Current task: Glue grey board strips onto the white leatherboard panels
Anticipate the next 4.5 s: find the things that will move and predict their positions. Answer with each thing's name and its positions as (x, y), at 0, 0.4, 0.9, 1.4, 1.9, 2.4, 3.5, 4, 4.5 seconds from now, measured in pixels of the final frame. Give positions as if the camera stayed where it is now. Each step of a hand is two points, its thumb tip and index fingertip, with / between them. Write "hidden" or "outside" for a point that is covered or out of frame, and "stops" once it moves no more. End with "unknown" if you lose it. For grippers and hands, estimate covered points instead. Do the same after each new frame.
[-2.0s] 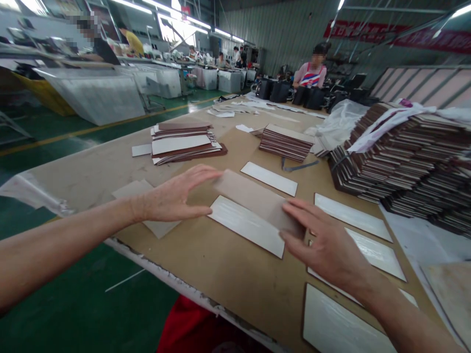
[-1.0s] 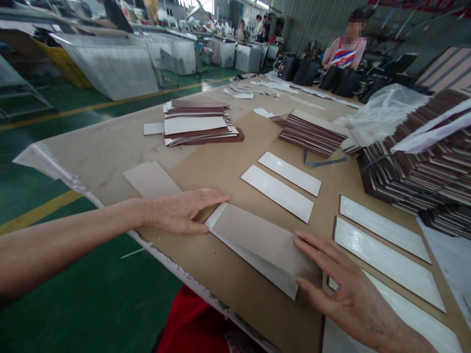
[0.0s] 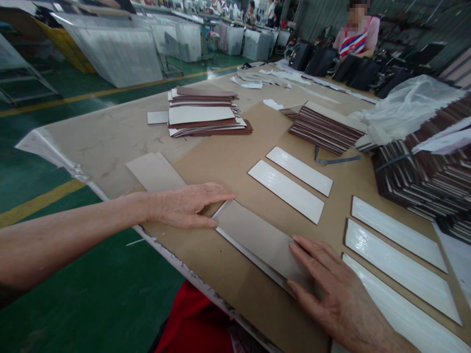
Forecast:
grey board strip: (263, 242) (257, 239) (255, 240) (252, 239) (258, 241) (255, 242) (256, 250) (240, 269) (295, 202)
white leatherboard panel: (255, 254) (252, 250) (249, 245) (249, 241) (255, 242) (254, 244) (254, 252) (236, 267) (291, 206)
left hand: (218, 225)/(239, 198) (218, 223)/(237, 206) (217, 221)/(233, 205) (218, 221)/(233, 207) (224, 238)/(239, 229) (218, 236)/(235, 226) (203, 245)/(228, 223) unknown
right hand: (296, 274)/(289, 245) (294, 277)/(287, 249) (286, 285)/(285, 253) (284, 288)/(283, 255) (255, 310)/(266, 256) (321, 318)/(315, 280) (282, 336)/(288, 274) (286, 318)/(280, 303) (395, 260)/(361, 238)

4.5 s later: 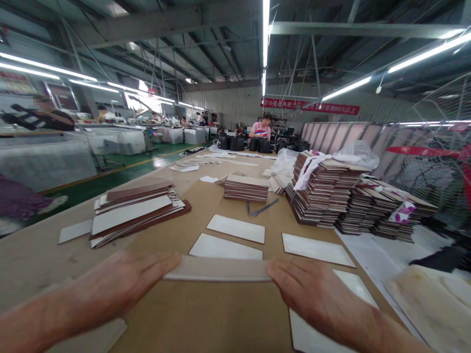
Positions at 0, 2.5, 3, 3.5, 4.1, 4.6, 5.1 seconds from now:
grey board strip: (219, 268) (247, 178) stops
grey board strip: (92, 338) (92, 338) (61, 334) (68, 343) (62, 320) (157, 336) (213, 257)
white leatherboard panel: (226, 250) (204, 289) (204, 310) stops
left hand: (149, 275)/(180, 264) (160, 306)/(182, 273) outside/(88, 290) (40, 352)/(96, 303) (33, 337)/(84, 295) (155, 346)/(180, 296) (168, 297)/(182, 245)

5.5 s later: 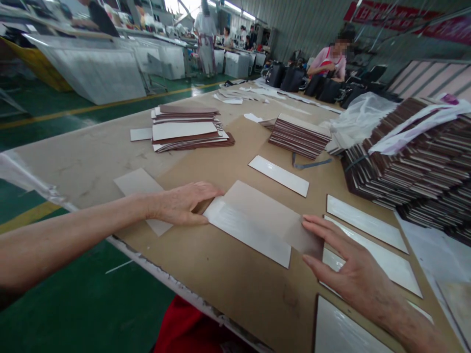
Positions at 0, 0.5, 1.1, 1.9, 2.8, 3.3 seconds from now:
grey board strip: (272, 216) (251, 229) (245, 225) stops
left hand: (209, 220)/(226, 196) (204, 223)/(221, 193) (205, 220)/(221, 194) (206, 221)/(221, 194) (206, 218)/(221, 202) (206, 217)/(218, 206)
right hand: (309, 250)/(302, 224) (293, 253)/(281, 228) (286, 253)/(277, 229) (283, 253)/(272, 230) (277, 258)/(269, 235) (276, 261)/(269, 239)

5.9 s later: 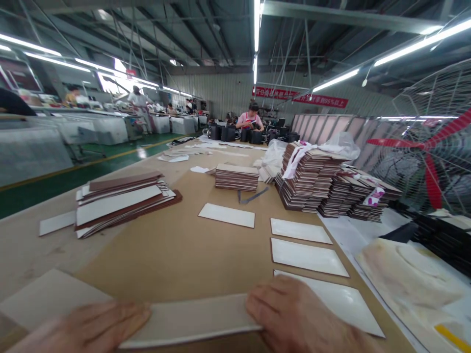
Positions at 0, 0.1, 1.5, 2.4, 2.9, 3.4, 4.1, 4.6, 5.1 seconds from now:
grey board strip: (195, 320) (215, 237) (237, 168) stops
white leatherboard panel: (195, 324) (215, 240) (237, 169) hidden hidden hidden hidden hidden hidden
grey board strip: (52, 302) (52, 302) (52, 302) (52, 302) (68, 325) outside (228, 241) (212, 268) (197, 297)
white leatherboard panel: (227, 215) (227, 215) (227, 215) (200, 287) (196, 289) (196, 289) (196, 289) (190, 300) (186, 313)
right hand: (257, 301)/(248, 292) (258, 244)/(253, 241) (258, 180)/(252, 173) (237, 306)/(231, 276) (245, 312)/(229, 301) outside/(168, 317) (259, 262)/(253, 237) (251, 283)/(241, 257) (245, 303)/(232, 278)

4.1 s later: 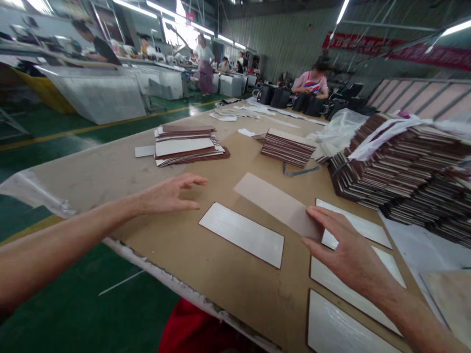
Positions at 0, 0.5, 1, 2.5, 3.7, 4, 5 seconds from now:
grey board strip: (278, 205) (255, 222) (241, 238) stops
white leatherboard panel: (242, 233) (238, 239) (235, 247) (233, 244) (235, 243) stops
left hand: (200, 206)/(207, 183) (204, 231)/(217, 203) (199, 241)/(214, 208) (201, 238)/(214, 212) (200, 236)/(213, 217) (201, 234)/(212, 218) (211, 267)/(227, 232)
right hand: (307, 234)/(305, 209) (291, 248)/(284, 224) (282, 262)/(272, 238) (275, 262)/(266, 240) (270, 270)/(264, 247) (269, 273)/(265, 249) (238, 289)/(245, 247)

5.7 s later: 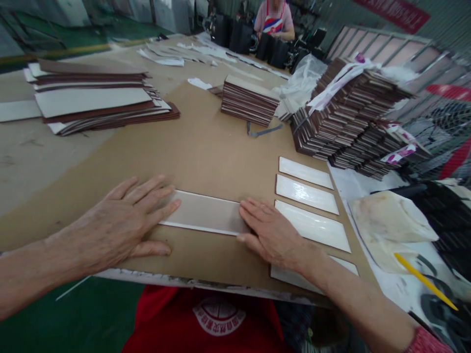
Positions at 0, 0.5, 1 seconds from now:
grey board strip: (206, 213) (189, 256) (232, 139)
white leatherboard panel: (205, 215) (189, 258) (232, 142)
right hand: (239, 237)/(242, 208) (233, 270)/(231, 254) (281, 150)/(274, 150)

